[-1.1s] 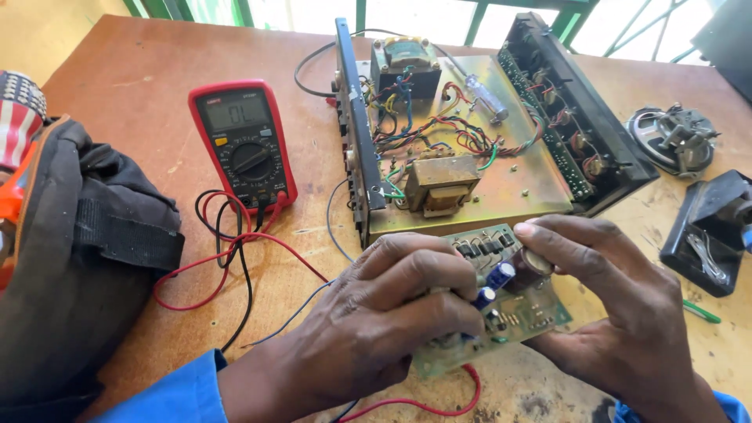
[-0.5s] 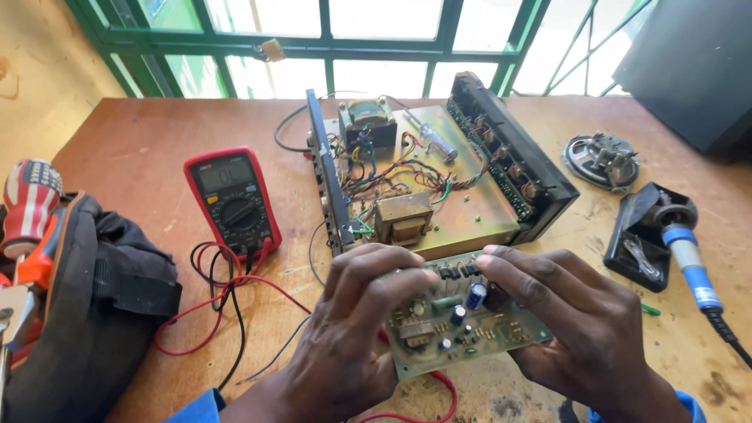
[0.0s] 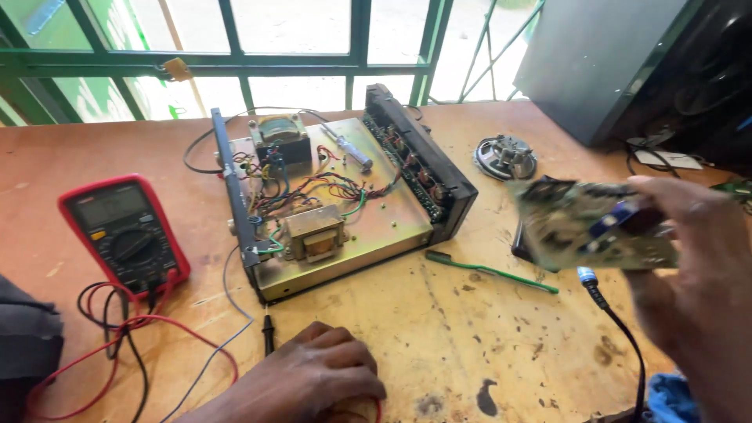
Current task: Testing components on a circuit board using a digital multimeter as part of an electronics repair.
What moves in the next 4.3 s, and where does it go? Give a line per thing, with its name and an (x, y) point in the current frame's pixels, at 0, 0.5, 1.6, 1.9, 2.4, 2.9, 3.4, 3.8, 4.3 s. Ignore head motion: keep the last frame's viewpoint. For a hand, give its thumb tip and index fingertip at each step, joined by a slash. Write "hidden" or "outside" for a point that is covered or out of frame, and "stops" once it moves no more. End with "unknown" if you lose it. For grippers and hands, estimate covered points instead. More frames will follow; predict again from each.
green circuit board with capacitors: (595, 226) (639, 219) (524, 208) hidden hidden hidden hidden hidden hidden
red multimeter probe: hidden (386, 356) (365, 305) (410, 225) (398, 222) (372, 246) (362, 304) (368, 296) hidden
black multimeter probe: (268, 336) (268, 336) (286, 333) (290, 332) (321, 364) (313, 316) (322, 331) (330, 333) (330, 333)
left hand: (368, 413)/(382, 397) (414, 388)/(421, 369) (317, 330)/(367, 315) (248, 282)/(260, 277) (280, 358)/(293, 347) (268, 329)/(299, 302) (279, 274)/(295, 265) (281, 235)/(269, 201) (290, 253)/(301, 235)
right hand: (619, 244)/(640, 183) (654, 254)/(682, 217) (372, 317)/(357, 317) (378, 201)/(376, 234) (364, 219)/(360, 201) (366, 241)/(353, 214) (360, 298)/(337, 287) (370, 246)/(370, 244) outside

